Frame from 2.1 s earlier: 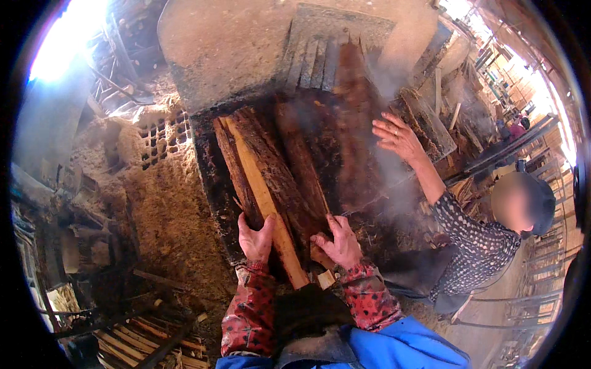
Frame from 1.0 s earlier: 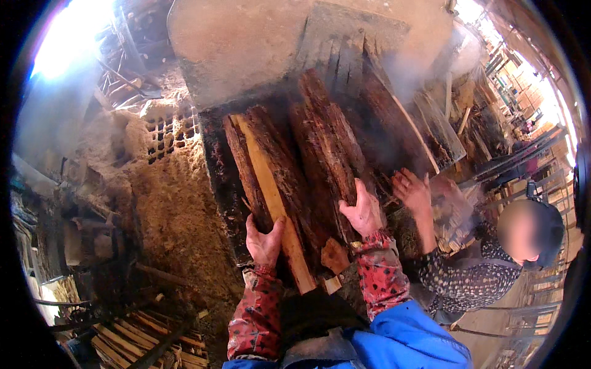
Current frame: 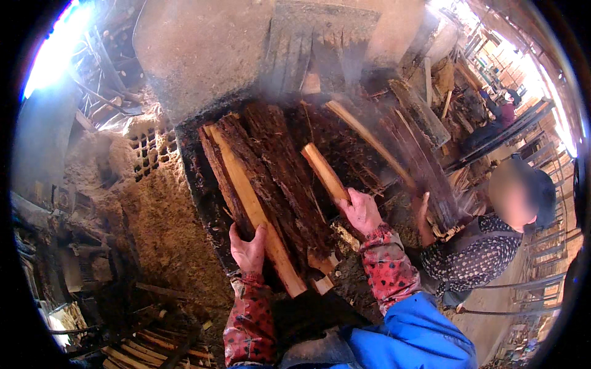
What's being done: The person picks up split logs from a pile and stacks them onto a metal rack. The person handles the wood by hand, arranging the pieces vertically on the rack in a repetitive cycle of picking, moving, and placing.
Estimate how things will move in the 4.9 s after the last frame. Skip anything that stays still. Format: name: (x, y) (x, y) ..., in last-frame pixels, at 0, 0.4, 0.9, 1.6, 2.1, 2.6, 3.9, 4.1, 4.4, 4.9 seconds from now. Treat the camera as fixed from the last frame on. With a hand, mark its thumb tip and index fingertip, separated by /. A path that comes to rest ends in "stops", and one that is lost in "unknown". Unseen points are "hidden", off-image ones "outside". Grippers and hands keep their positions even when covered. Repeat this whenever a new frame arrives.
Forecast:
narrow orange split wood piece: (332, 182) (286, 169) (286, 187) (293, 194) (293, 194) (293, 194) (293, 194) (293, 194) (293, 194) hidden
wide reddish bark slab: hidden hidden (330, 85) (336, 98) (360, 120) (341, 188) (266, 201) stops
long pale-faced slab: hidden hidden hidden hidden hidden hidden (277, 135) (284, 136) (301, 163) (290, 180)
right hand: (341, 201)/(348, 194) (276, 171)/(288, 153) (284, 206)/(293, 182) (337, 114)/(357, 103) (363, 149)/(383, 128) (364, 255)/(374, 237) (306, 176)/(314, 156) (308, 175)/(313, 160) (332, 205)/(333, 196) (316, 247)/(322, 226)

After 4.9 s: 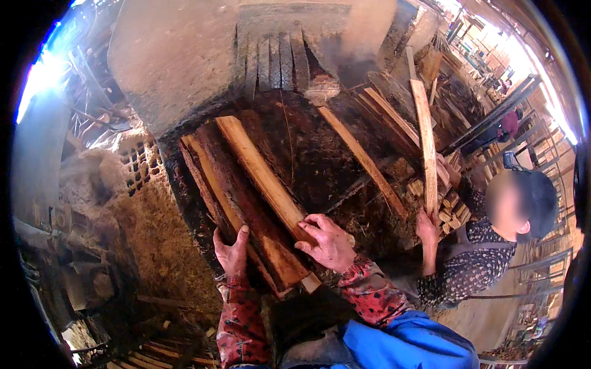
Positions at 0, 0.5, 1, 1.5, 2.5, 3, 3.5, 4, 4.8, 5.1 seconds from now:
long pale-faced slab: (266, 180) (269, 195) (269, 195) (269, 195) (269, 195) (269, 195) (269, 195) (269, 195) (269, 195) hidden
thin orange wood strip: (363, 159) (358, 153) (303, 156) (308, 179) (308, 179) (308, 179) (308, 179) (308, 179) (308, 179) hidden
rough dark bark slab: hidden (324, 94) (324, 94) (324, 94) (309, 133) (248, 204) (244, 222) stops
bundle of bark-edged sawn boards: hidden hidden (342, 114) (348, 120) (338, 139) (336, 150) (338, 167) (348, 202) (377, 270) (403, 273)
left hand: (244, 228)/(223, 224) (243, 228)/(225, 222) (243, 230)/(219, 225) (296, 174)/(273, 160) (332, 154)/(303, 142) (250, 221)/(212, 208) (352, 235)/(329, 223) (350, 212)/(325, 205) (348, 288)/(342, 274) (366, 321)/(346, 305)
right hand: (299, 245)/(304, 224) (371, 194)/(377, 175) (310, 197)/(322, 178) (369, 119)/(366, 119) (358, 167)/(359, 149) (368, 184)/(367, 162) (375, 207)/(371, 189) (381, 262)/(372, 245) (383, 319)/(387, 280) (391, 355)/(412, 307)

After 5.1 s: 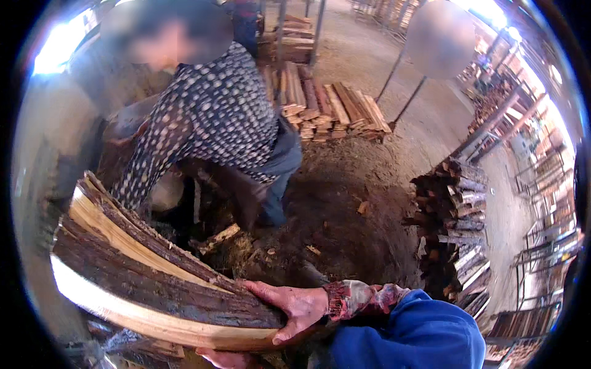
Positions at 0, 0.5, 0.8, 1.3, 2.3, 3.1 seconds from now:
bundle of bark-edged sawn boards: (171, 281) (325, 148) (378, 148) (384, 130) (380, 105) (375, 111)
narrow pale sawn board: hidden hidden hidden (360, 120) (368, 143) (379, 135)
left hand: (227, 329)/(197, 334) (330, 213)/(318, 198) (392, 157)/(384, 158) (379, 138)/(373, 141) (368, 140)/(366, 144) (380, 132)/(379, 137)
right hand: (280, 340)/(244, 277) (398, 221)/(376, 177) (429, 187)/(400, 170) (408, 147)/(397, 146) (388, 112)/(388, 114) (386, 145)/(386, 150)

